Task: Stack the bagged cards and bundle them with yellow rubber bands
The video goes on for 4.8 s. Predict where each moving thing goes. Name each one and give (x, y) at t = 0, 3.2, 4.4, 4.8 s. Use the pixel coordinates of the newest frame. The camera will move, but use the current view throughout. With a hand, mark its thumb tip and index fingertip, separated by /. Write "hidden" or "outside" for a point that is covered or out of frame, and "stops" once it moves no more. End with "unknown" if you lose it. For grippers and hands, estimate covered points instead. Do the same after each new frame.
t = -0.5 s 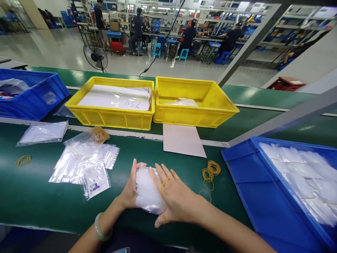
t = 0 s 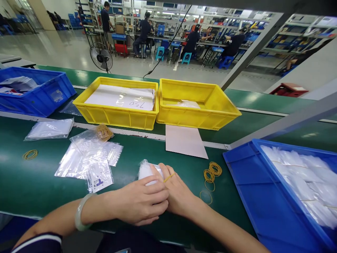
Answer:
stack of bagged cards: (150, 177) hidden (162, 184) (162, 184)
yellow rubber band: (168, 179) hidden (156, 178) (156, 178)
yellow rubber band: (206, 197) hidden (204, 179) (169, 188)
right hand: (159, 198)/(151, 167) (199, 186)/(195, 180) (213, 179)/(212, 185) (198, 184)/(194, 185)

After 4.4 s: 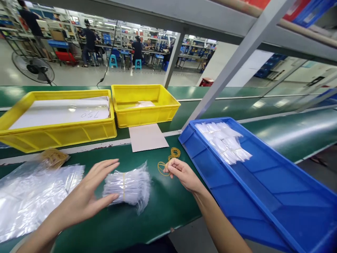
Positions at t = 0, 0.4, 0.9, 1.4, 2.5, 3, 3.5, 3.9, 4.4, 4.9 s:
stack of bagged cards: (128, 187) (128, 187) (128, 187) (129, 194) (130, 191) (131, 194) (125, 199) (117, 202) (115, 204) (120, 200)
yellow rubber band: (124, 184) (124, 184) (124, 184) (129, 195) (127, 192) (130, 193) (128, 197) (124, 184) (122, 193) (121, 201)
yellow rubber band: (163, 168) (120, 195) (118, 224) (131, 173) hidden hidden hidden hidden hidden hidden
left hand: (116, 191)/(120, 166) (96, 191)/(83, 212) (101, 218)/(113, 167) (111, 216)/(121, 183) (121, 207)/(113, 182) (127, 214)/(112, 185) (113, 204)/(116, 188) (94, 222)/(113, 218) (121, 219)/(110, 196) (124, 224)/(95, 197)
right hand: (167, 166)/(169, 171) (144, 177)/(145, 180) (139, 224)/(136, 234) (151, 171)/(147, 159) (153, 195)/(144, 174) (153, 176)/(133, 167) (142, 175)/(132, 163) (134, 174)/(124, 173) (117, 197)/(116, 201) (144, 168)/(131, 165)

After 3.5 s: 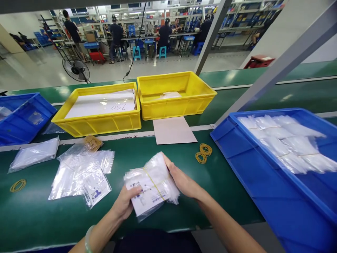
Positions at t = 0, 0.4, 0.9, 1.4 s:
stack of bagged cards: (152, 186) (144, 187) (142, 188) (146, 186)
yellow rubber band: (154, 184) (149, 172) (147, 180) (146, 186)
left hand: (140, 187)/(141, 174) (124, 198)/(138, 199) (146, 202)/(136, 180) (148, 207)/(123, 178)
right hand: (169, 166)/(158, 153) (159, 164)/(149, 162) (143, 182)/(142, 185) (170, 160)/(156, 156)

